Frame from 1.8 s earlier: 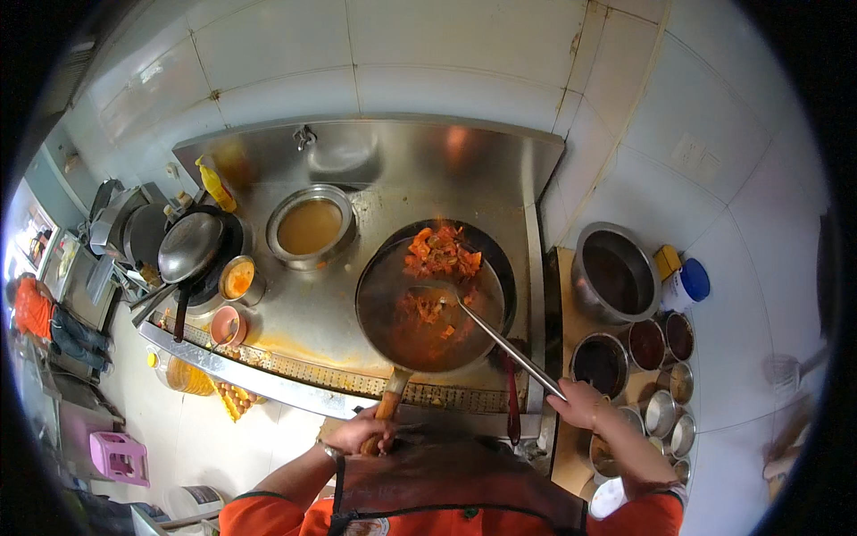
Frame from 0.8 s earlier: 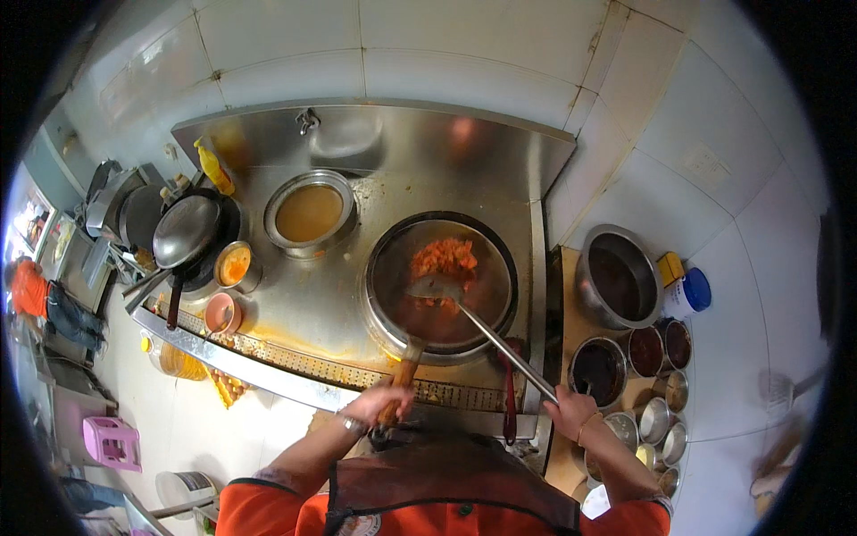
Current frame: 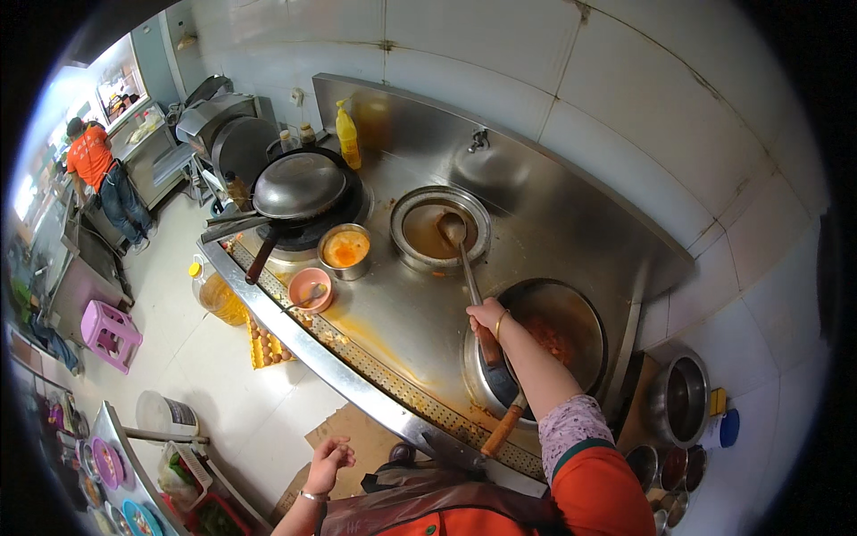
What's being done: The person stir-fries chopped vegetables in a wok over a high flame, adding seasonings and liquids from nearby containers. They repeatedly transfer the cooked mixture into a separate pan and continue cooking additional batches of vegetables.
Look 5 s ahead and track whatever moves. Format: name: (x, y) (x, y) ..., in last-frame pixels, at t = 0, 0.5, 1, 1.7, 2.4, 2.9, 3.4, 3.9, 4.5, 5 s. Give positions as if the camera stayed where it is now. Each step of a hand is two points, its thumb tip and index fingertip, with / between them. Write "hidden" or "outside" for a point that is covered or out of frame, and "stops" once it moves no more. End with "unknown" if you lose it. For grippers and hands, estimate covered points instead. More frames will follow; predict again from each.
long steel ladle: (470, 277) (536, 323) (581, 393) (580, 413) (627, 475) (606, 511) (587, 507) (587, 517) (593, 519) (586, 521)
left hand: (345, 449)/(350, 441) (353, 412)/(360, 405) (408, 414)/(415, 411) (484, 462)/(496, 451) (533, 527)/(543, 522) (533, 533)/(544, 522) (508, 523)/(518, 513) (511, 532)/(520, 518) (524, 524)/(530, 512) (519, 518)/(525, 506)
right hand: (463, 309)/(468, 319) (551, 372)/(543, 373) (577, 434)/(571, 440) (546, 470)/(551, 472) outside outside outside outside outside outside

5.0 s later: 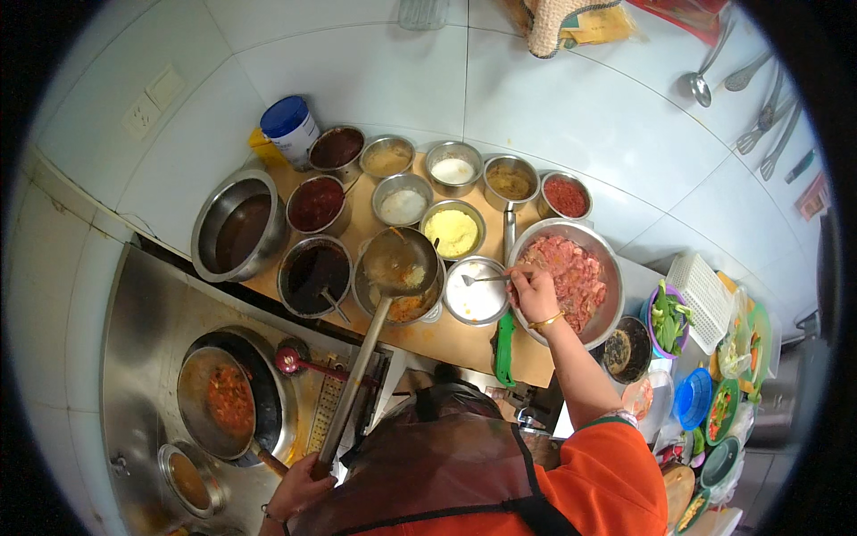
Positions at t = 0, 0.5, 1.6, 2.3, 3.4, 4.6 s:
long steel ladle: (367, 348) (376, 348) (376, 290) (368, 275) (258, 370) (290, 403)
small metal seasoning spoon: (485, 279) (457, 220) (406, 164) (400, 160) hidden hidden
left hand: (336, 478)/(327, 468) (351, 486)/(342, 477) (378, 433)/(366, 428) (376, 405)/(367, 403) (325, 490)/(327, 492) (381, 524)/(385, 523)
right hand: (515, 272)/(508, 275) (499, 220)/(490, 220) (423, 154)/(423, 156) (437, 144)/(433, 150) (317, 387)/(323, 382) (342, 397)/(340, 385)

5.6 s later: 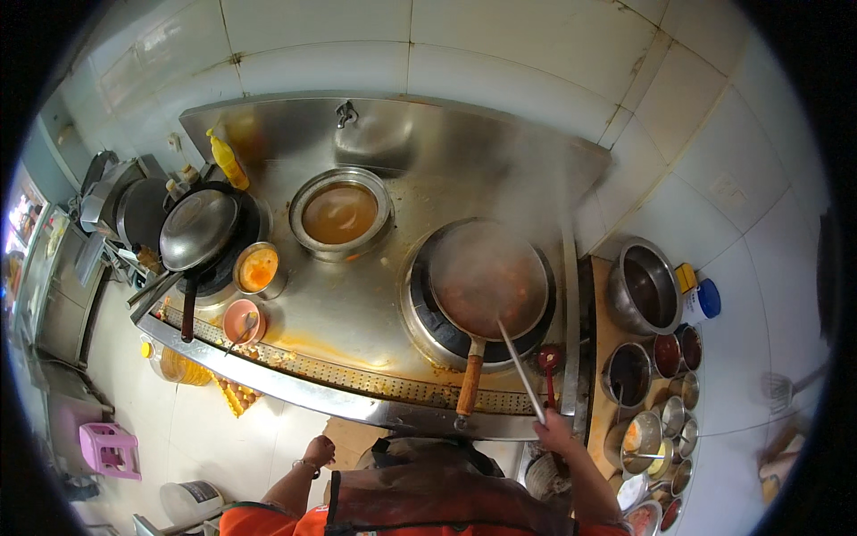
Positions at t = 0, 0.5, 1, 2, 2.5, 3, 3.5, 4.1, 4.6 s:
long steel ladle: (518, 364) (527, 319) hidden hidden hidden (524, 339) (526, 321) (522, 326) (515, 335)
left hand: (332, 446)/(333, 451) (335, 484)/(330, 478) outside outside outside outside/(227, 531) (318, 491)/(315, 479) (229, 344)/(221, 321) (196, 261)/(202, 239)
right hand: (533, 421)/(541, 417) (535, 375)/(536, 375) (541, 346)/(550, 343) (378, 305)/(392, 321) (391, 419)/(377, 412) (477, 426)/(482, 434) (529, 376)/(537, 349) (533, 387)/(543, 362) (414, 376)/(437, 360)

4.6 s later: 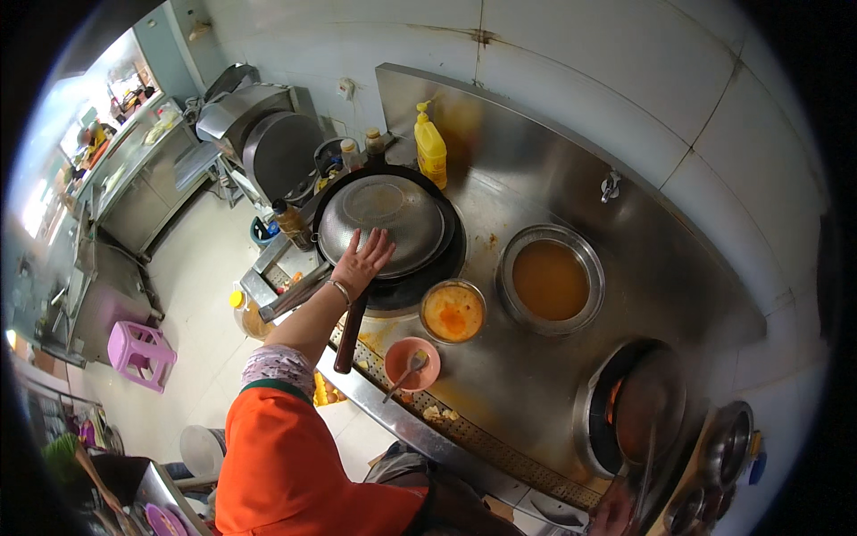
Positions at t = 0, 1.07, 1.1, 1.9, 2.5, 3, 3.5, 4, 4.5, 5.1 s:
steel wok with wooden handle: (651, 406) (651, 406) (651, 406) (651, 406) (651, 406) (660, 391) (670, 412) (602, 413) (211, 368) (147, 322)
long steel ladle: (648, 462) hidden hidden hidden (656, 452) (656, 452) (680, 448) (669, 455) (546, 432) (459, 343)
shallow steel basin: (382, 224) (605, 527) outside hidden hidden hidden hidden hidden hidden hidden
black wok with dark handle: (408, 265) (408, 265) (408, 265) (408, 265) (408, 265) (408, 265) (408, 265) (408, 265) (408, 265) (383, 236)
nested perforated metal strainers: (297, 291) (297, 291) (297, 291) (297, 291) (297, 291) (297, 291) (297, 291) (297, 291) (297, 291) (371, 231)
left hand: (374, 266)/(393, 244) outside outside outside outside (621, 449)/(620, 457) (602, 494)/(605, 490) (544, 530)/(549, 519) (268, 515)/(272, 501) (197, 475)/(203, 462)
right hand: (608, 503)/(621, 489) outside outside unknown

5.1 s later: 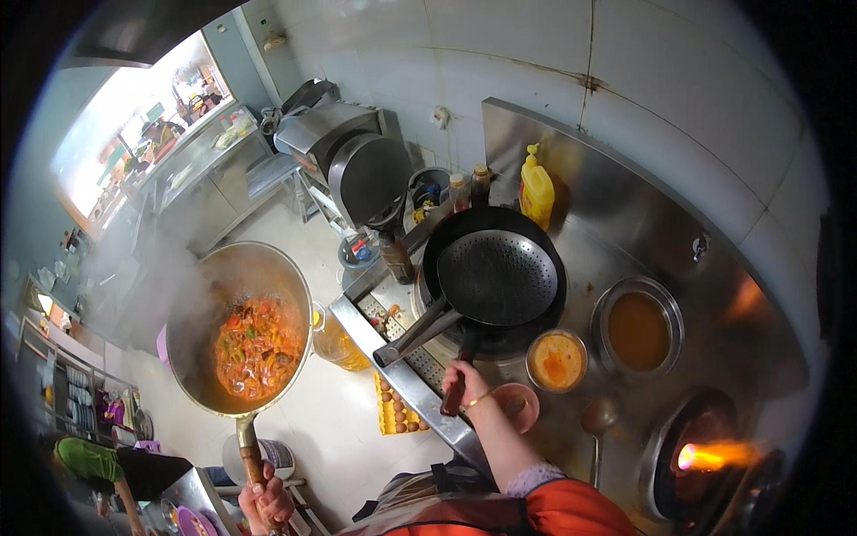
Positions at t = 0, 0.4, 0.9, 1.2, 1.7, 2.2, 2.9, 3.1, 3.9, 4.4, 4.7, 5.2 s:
steel wok with wooden handle: (240, 328) (292, 236) (444, 247) (482, 270) (492, 273) stops
black wok with dark handle: (494, 277) (493, 281) (637, 313) (669, 363) (670, 422) (665, 429) (650, 369) (651, 346) (661, 375) (633, 426) (652, 379) (652, 376)
nested perforated metal strainers: (495, 276) (498, 281) (636, 316) (670, 370) (670, 429) (667, 435) (651, 365) (654, 334) (664, 344) (686, 343) (535, 216) (356, 271)
dark sauce bottle with black cap: (395, 256) (395, 256) (395, 256) (395, 256) (394, 251) (372, 266) (453, 184) (566, 193) (580, 297) stops
left hand: (254, 485)/(265, 473) (275, 399)/(286, 389) (390, 352)/(399, 350) (422, 353)/(430, 353) (390, 250)/(392, 239) (397, 257)/(370, 251) (473, 208)/(456, 184) (576, 216)/(564, 188) (581, 348)/(587, 383) (564, 423)/(591, 426) (419, 389)/(464, 368) (335, 369)/(355, 358)
right hand: (455, 363)/(455, 368) (516, 403)/(506, 401) (596, 482)/(586, 468) outside outside outside (596, 502)/(591, 488) (594, 483)/(587, 469) (591, 481)/(585, 474) (593, 489)/(586, 482) (607, 483)/(599, 478) (616, 474)/(609, 472)

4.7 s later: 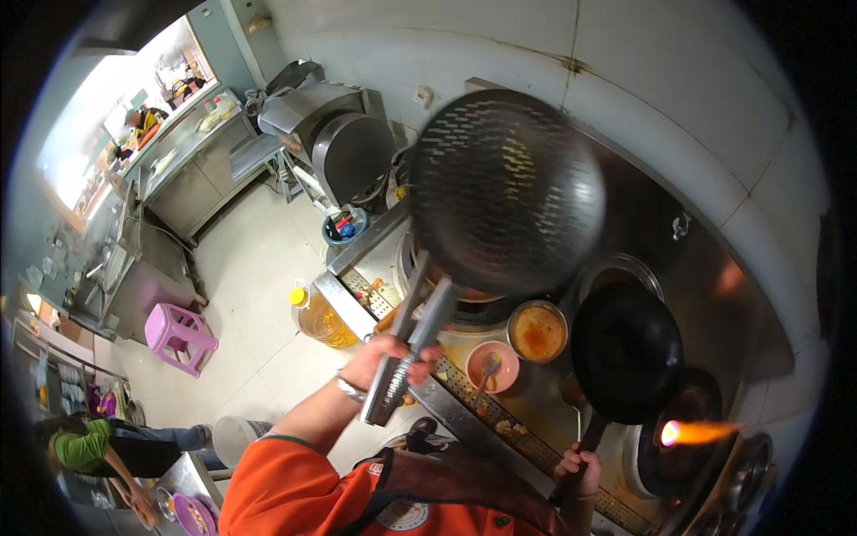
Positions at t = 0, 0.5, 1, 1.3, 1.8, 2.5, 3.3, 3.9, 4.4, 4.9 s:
long steel ladle: (546, 372) (546, 372) (546, 372) (546, 372) (546, 372) (582, 461) (691, 439) (672, 481) hidden hidden
black wok with dark handle: (627, 352) (627, 350) (671, 430) (690, 431) (705, 425) (686, 437) (686, 437) (698, 436) stops
nested perforated metal strainers: (506, 192) (340, 244) (362, 259) stops
left hand: (400, 353)/(443, 334) (321, 341)/(340, 330) (355, 332)/(368, 334) (329, 320)/(328, 329) (352, 410)/(350, 401) (435, 515)/(436, 506) (579, 532)/(580, 525) (632, 523)/(630, 521) (624, 513)/(624, 509) (633, 518)/(628, 521)
right hand: (584, 452)/(577, 447) (592, 442)/(586, 440) (604, 512)/(598, 513) (605, 524)/(606, 522) (641, 519)/(641, 516) (572, 524)/(587, 517) outside/(656, 526) (664, 525)/(665, 516) outside/(728, 525) (731, 533)/(735, 524)

